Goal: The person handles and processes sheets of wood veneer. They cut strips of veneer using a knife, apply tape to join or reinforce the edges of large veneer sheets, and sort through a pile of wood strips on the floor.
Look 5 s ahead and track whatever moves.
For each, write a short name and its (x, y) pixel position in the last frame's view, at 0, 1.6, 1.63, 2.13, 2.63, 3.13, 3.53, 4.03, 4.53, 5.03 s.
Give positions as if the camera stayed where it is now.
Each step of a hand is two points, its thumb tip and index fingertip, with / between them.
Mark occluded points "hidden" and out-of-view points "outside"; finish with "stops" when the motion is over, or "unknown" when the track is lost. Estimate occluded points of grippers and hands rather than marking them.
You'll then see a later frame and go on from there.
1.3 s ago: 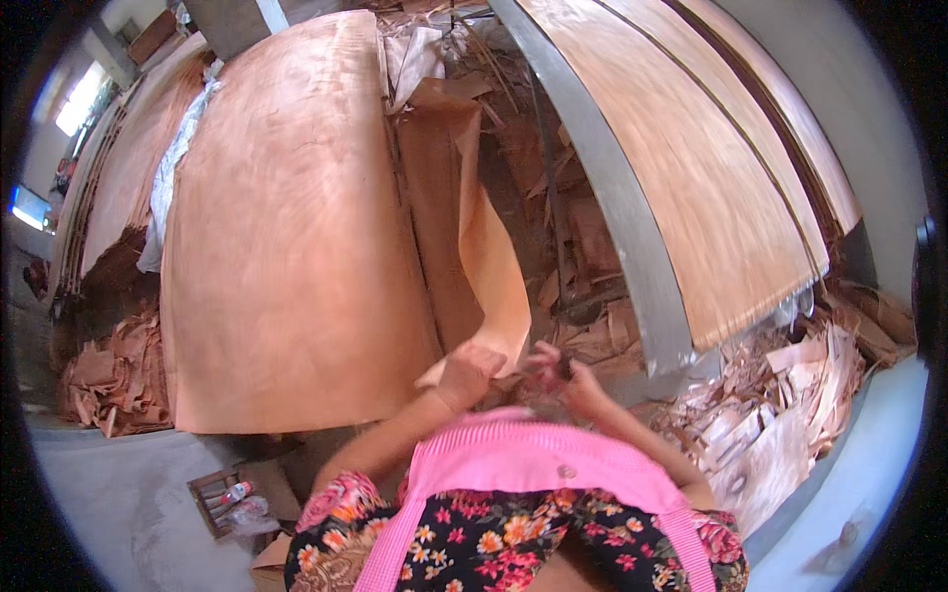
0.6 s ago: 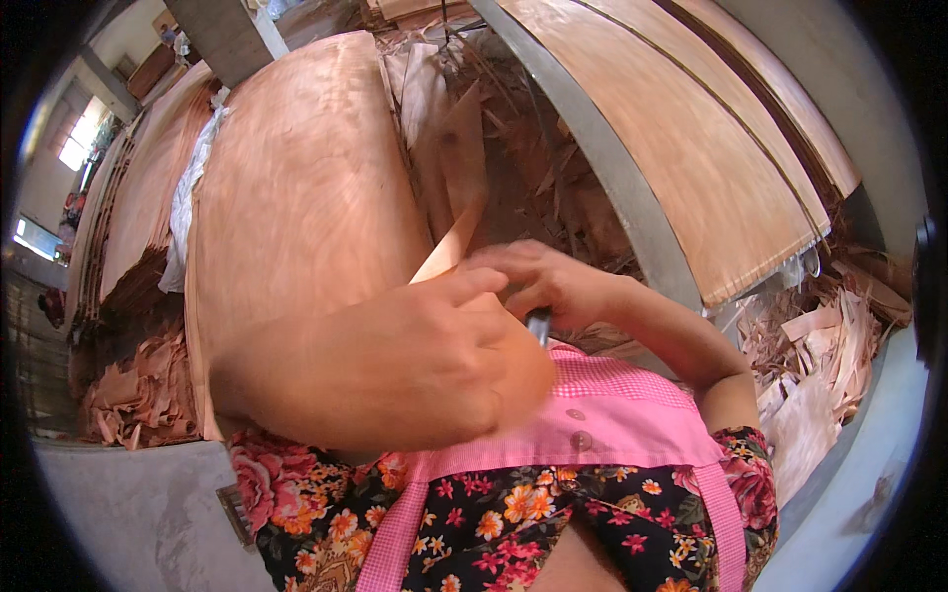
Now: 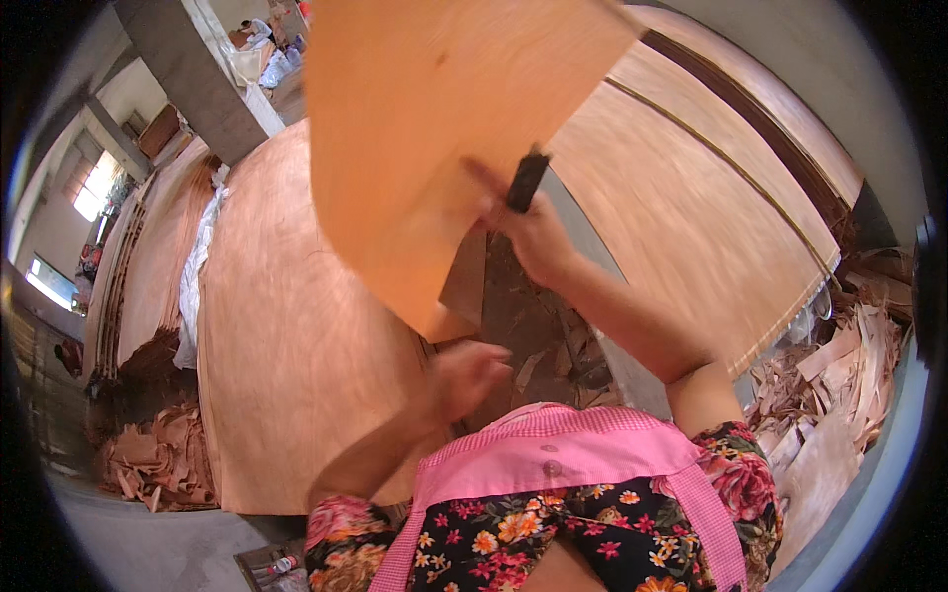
long veneer sheet with knot hole: (430, 133) (596, 106) (592, 103) (594, 34) (588, 71) (582, 70) (545, 50) (504, 21) (507, 37) (504, 45)
black utility knife: (526, 181) hidden hidden (776, 291) (669, 209) (557, 99) (583, 45) (576, 44) (543, 42) (577, 52)
left hand: (521, 342)/(522, 317) (449, 159)/(453, 155) (440, 147)/(444, 145) (516, 18)/(520, 16) (429, 90)/(435, 98) (453, 75)/(459, 66) (439, 53)/(439, 50) (435, 14)/(438, 12) (478, 32)/(484, 30) (494, 26)/(498, 28)

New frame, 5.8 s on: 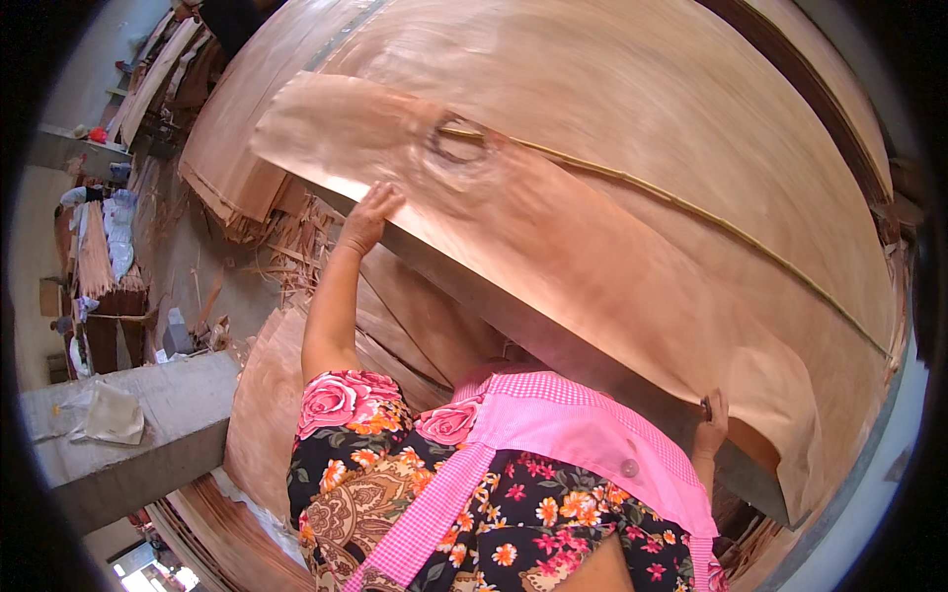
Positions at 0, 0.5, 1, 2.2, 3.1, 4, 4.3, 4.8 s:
long veneer sheet with knot hole: (563, 252) (604, 311) (732, 398) (705, 397) (642, 420) (641, 423) (644, 425) (638, 416)
black utility knife: (707, 408) (679, 433) (754, 473) (781, 424) (776, 461) (769, 463) (774, 475) (769, 472)
left hand: (380, 207)/(399, 195) (389, 208)/(398, 191) (598, 313)/(605, 283) (591, 315)/(601, 286) (412, 281)/(412, 276) (406, 275)/(408, 272) (409, 271)/(408, 269) (403, 267)/(403, 264)
right hand: (707, 407)/(712, 392) (670, 430)/(687, 416) (755, 459)/(757, 467) (781, 428)/(789, 419) (768, 461)/(767, 468) (764, 459)/(763, 461) (778, 466)/(770, 462) (764, 465)/(765, 463)

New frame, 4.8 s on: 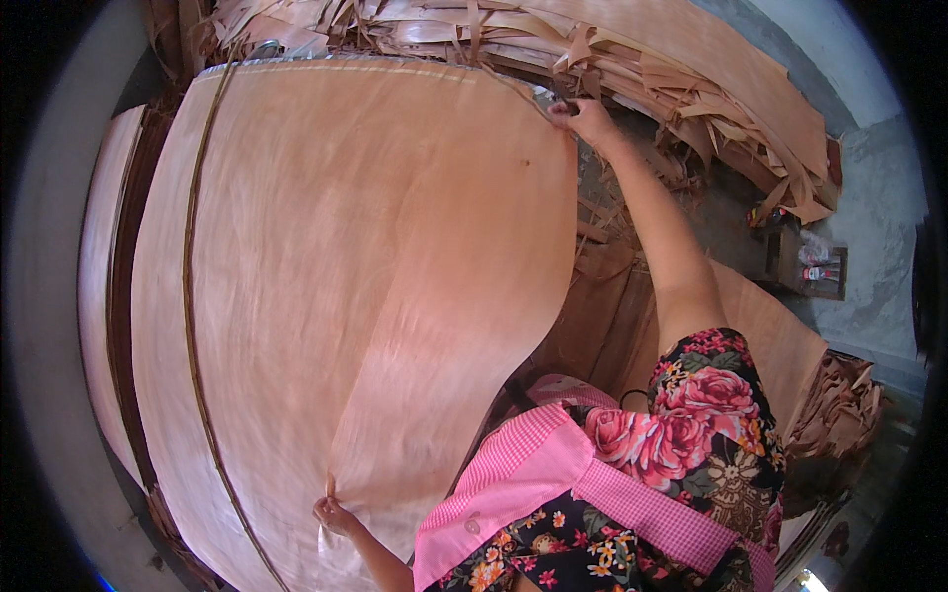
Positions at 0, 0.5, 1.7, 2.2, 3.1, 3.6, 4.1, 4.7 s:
long veneer sheet with knot hole: (441, 340) (437, 346) (363, 503) (360, 516) (366, 554) (368, 548) (352, 555) (344, 493)
black utility knife: (567, 105) (549, 91) (514, 121) (460, 257) hidden hidden (414, 221) (358, 345)
left hand: (329, 500)/(327, 500) (325, 491)/(324, 493) (311, 511)/(305, 527) (308, 514)/(302, 531) outside outside outside (343, 516)/(316, 511)
right hand: (554, 119)/(555, 114) (554, 105)/(562, 101) (496, 125)/(500, 115) (451, 254)/(434, 238) unknown

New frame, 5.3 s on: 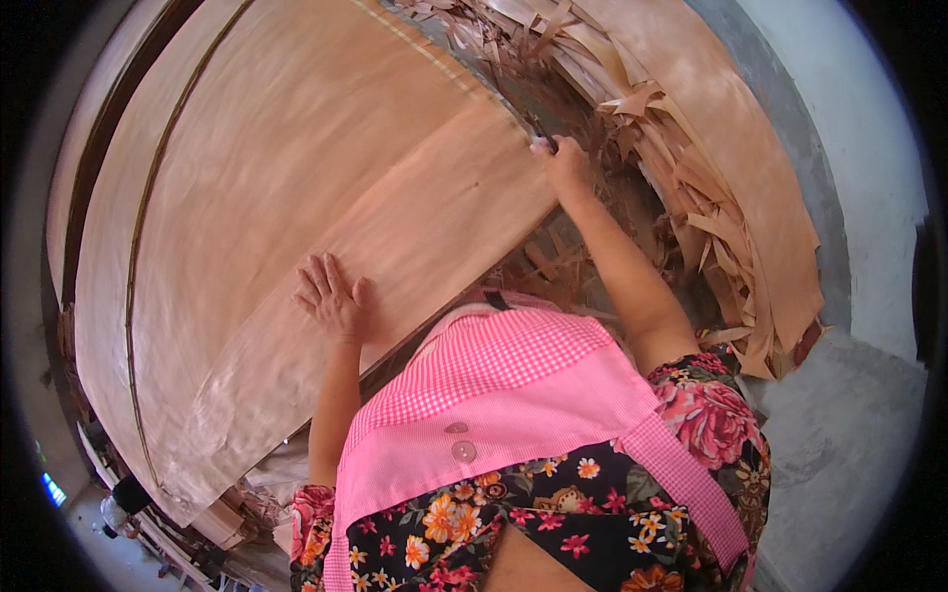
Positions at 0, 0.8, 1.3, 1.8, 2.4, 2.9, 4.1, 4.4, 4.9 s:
long veneer sheet with knot hole: (355, 281) (356, 280) (354, 281) (305, 331) (290, 352) (277, 358) (349, 272) (343, 278) (328, 282)
black utility knife: (544, 138) (526, 132) (530, 124) (414, 135) (459, 150) (366, 240) (452, 140) (475, 116) (419, 168)
right hand: (526, 148)/(542, 141) (518, 147)/(533, 146) (521, 132)/(531, 131) (432, 142)/(422, 121) (463, 155)/(449, 147) (356, 242)/(359, 244) (518, 87)/(496, 91) (499, 111)/(482, 106) (429, 93)/(422, 89)

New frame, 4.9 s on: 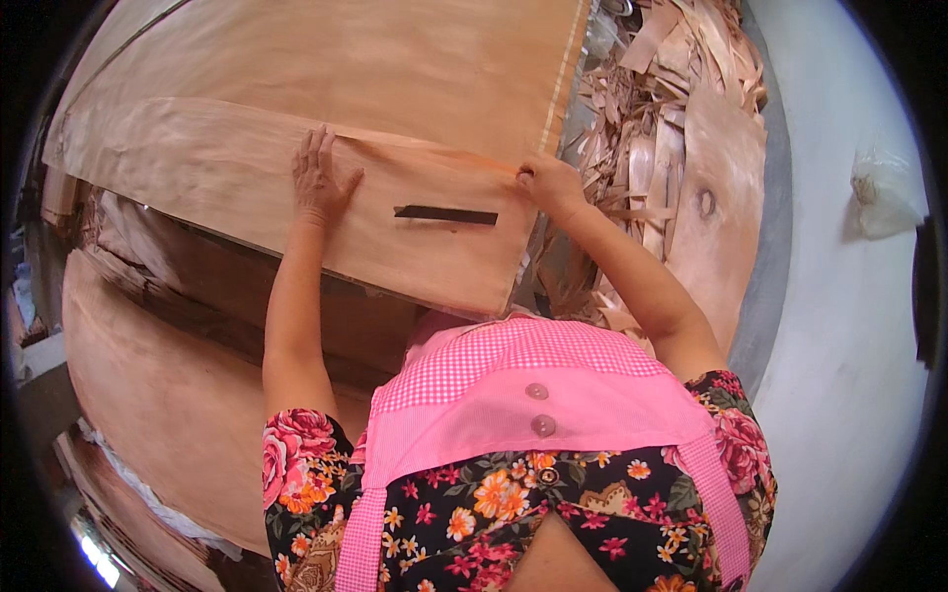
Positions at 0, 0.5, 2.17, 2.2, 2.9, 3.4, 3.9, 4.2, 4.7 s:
long veneer sheet with knot hole: (304, 192) (304, 188) (277, 152) stops
thin veneer offcut strip: (437, 151) (442, 119) (477, 122) stops
short white tape strip: hidden hidden hidden hidden (521, 206) (517, 194) (501, 117) (431, 128) (431, 87)
left hand: (356, 166)/(336, 136) (335, 169)/(320, 154) (643, 143)/(647, 138) (639, 146)/(643, 144) (505, 213)/(501, 219) (527, 210)/(502, 202) (517, 195)/(497, 192) (403, 178)/(386, 168) (404, 182)/(389, 162)
right hand: (524, 177)/(524, 168) (523, 128)/(517, 114) (621, 159)/(587, 153) (620, 163)/(587, 158) (536, 198)/(536, 205) (522, 193)/(528, 192) (505, 115)/(509, 118) (434, 129)/(408, 132) (392, 147)/(393, 144)

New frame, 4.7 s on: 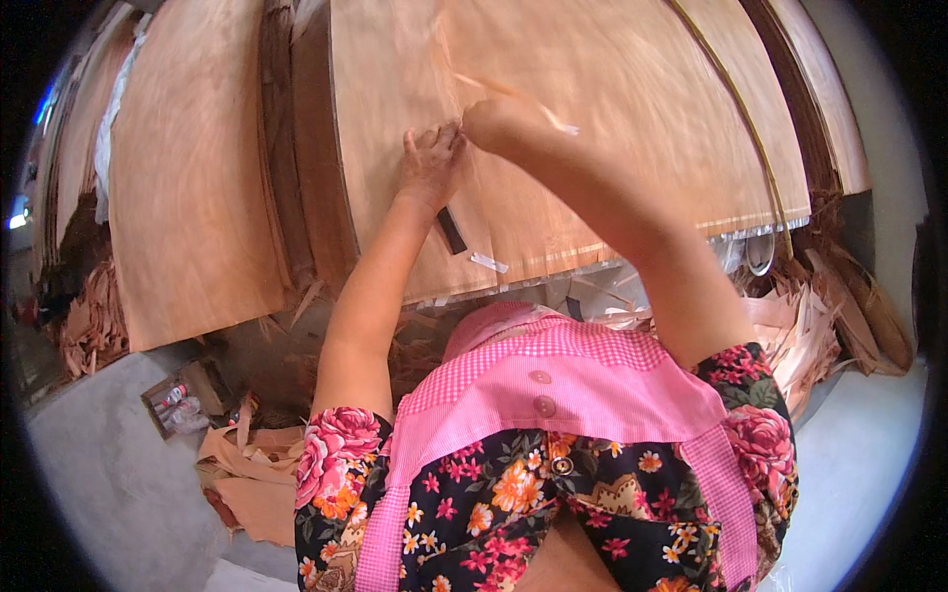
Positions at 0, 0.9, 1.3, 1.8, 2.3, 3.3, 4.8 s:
black utility knife: (449, 229) (449, 229) (449, 229) (449, 229) (449, 229) (449, 229) (382, 208)
short white tape strip: (560, 124) (621, 287) hidden hidden hidden hidden hidden
long white tape strip: hidden hidden hidden hidden (757, 291) (731, 258) (301, 337)
left hand: (453, 157)/(464, 132) (486, 177)/(477, 153) (439, 151)/(431, 125) (686, 275)/(708, 258) (729, 264)/(723, 261) (698, 264)/(694, 259) (307, 362)/(310, 349)
right hand: (479, 126)/(483, 126) (630, 246)/(629, 249) (642, 286)/(635, 285) (708, 277)/(707, 275) (778, 316)/(784, 304) (732, 284)/(746, 254) (408, 221)/(410, 214)

